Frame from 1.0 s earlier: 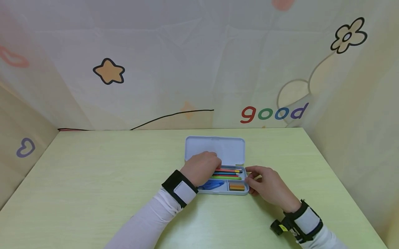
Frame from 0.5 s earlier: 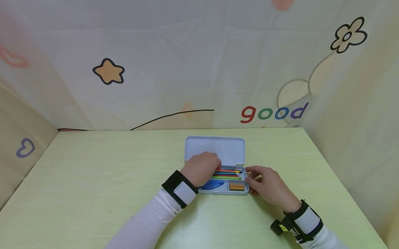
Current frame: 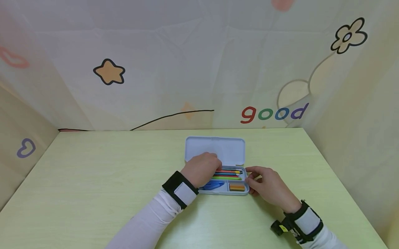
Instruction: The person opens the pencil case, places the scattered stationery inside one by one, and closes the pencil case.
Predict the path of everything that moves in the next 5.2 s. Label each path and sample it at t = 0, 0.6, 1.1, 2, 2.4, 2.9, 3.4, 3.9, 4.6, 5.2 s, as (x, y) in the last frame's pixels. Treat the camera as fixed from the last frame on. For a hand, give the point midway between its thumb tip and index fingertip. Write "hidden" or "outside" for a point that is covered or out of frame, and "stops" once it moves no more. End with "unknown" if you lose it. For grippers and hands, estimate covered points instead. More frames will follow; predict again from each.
gray pen: (224, 167) (225, 167) (208, 170) stops
left hand: (219, 169) (219, 168) (215, 164) (202, 160) (194, 156) (187, 144) (190, 143) (189, 145) (186, 147) (183, 147)
right hand: (245, 172) (245, 173) (245, 173) (244, 172) (247, 165) (245, 150) (243, 144) (243, 147) (241, 148) (239, 147)

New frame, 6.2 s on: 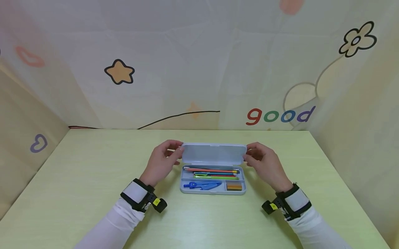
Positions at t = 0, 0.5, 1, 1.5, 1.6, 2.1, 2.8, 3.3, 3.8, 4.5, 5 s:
light blue pencil case: (214, 169) (214, 172) (214, 175) (214, 177) stops
left hand: (187, 145) (187, 149) (188, 155) (188, 161) (187, 161) (188, 168) (189, 174) stops
right hand: (244, 151) (244, 155) (244, 157) (245, 161) (245, 162) (244, 167) (242, 173) (241, 174) stops

